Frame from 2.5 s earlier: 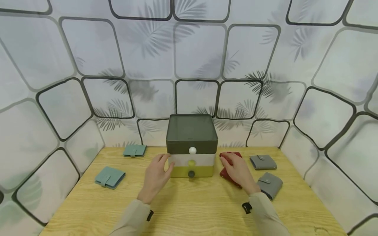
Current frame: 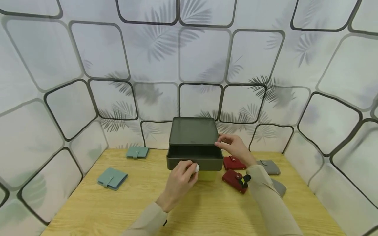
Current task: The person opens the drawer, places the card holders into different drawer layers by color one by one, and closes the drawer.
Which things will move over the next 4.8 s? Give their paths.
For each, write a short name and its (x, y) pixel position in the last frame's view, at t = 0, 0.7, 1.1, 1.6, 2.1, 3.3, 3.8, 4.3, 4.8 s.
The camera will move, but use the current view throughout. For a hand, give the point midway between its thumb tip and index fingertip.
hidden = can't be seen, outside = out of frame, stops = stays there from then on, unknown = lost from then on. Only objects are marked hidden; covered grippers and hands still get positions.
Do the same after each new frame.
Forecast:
left hand: (197, 168) (195, 171) (196, 174) (198, 176) (198, 177) (164, 167) (145, 170) (131, 176) (123, 173)

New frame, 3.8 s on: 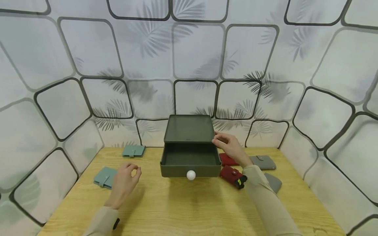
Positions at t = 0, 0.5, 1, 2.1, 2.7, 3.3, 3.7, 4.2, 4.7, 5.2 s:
teal card holder: (108, 177) (108, 177) (105, 176) (108, 175) (114, 174) (123, 160) (127, 155) (135, 149) (144, 146) (159, 147)
left hand: (141, 168) (127, 175) (119, 172) (113, 176) (114, 179) (121, 168) (127, 161) (133, 155) (140, 151) (154, 154)

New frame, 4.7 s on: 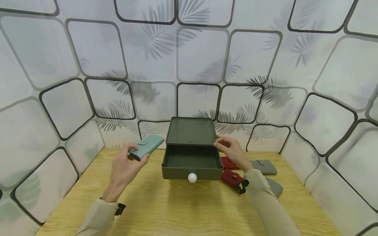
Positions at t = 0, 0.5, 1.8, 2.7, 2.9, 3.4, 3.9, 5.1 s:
teal card holder: (147, 147) (162, 149) (180, 155) (178, 158) stops
left hand: (143, 152) (157, 155) (182, 155) (175, 148) (168, 145) (153, 147) (141, 156) (135, 157)

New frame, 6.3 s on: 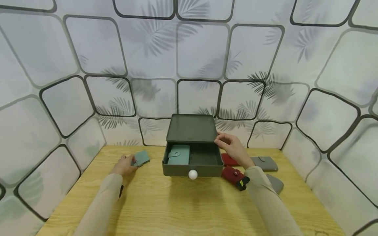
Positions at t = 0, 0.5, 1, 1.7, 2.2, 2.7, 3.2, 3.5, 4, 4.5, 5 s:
teal card holder: (140, 159) (139, 161) (139, 163) (140, 154) (143, 144) (144, 140) (151, 138) (162, 138) (182, 144) (196, 154) (199, 157)
left hand: (136, 166) (135, 168) (136, 169) (137, 159) (141, 150) (143, 146) (148, 144) (157, 145) (175, 151) (189, 159) (197, 158)

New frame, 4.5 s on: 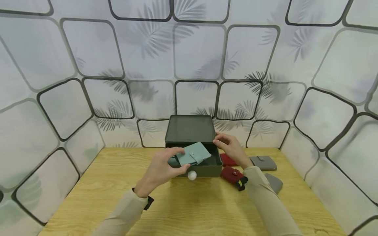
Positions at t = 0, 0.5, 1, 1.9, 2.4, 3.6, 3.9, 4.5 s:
left hand: (188, 160) (195, 159) (197, 154) (188, 152) (188, 159) (194, 178) (195, 177) (193, 168)

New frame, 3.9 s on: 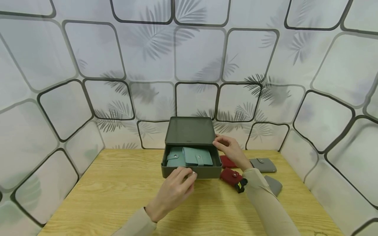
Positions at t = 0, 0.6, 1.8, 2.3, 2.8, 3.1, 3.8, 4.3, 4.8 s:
dark green drawer with white knob: (191, 168) (190, 162) (191, 150) stops
left hand: (195, 178) (193, 169) (193, 155) (193, 154) (193, 154) (191, 154) (173, 144) stops
right hand: (213, 143) (213, 143) (213, 143) (213, 143) (213, 143) (213, 143) (216, 142) (214, 151) (205, 160)

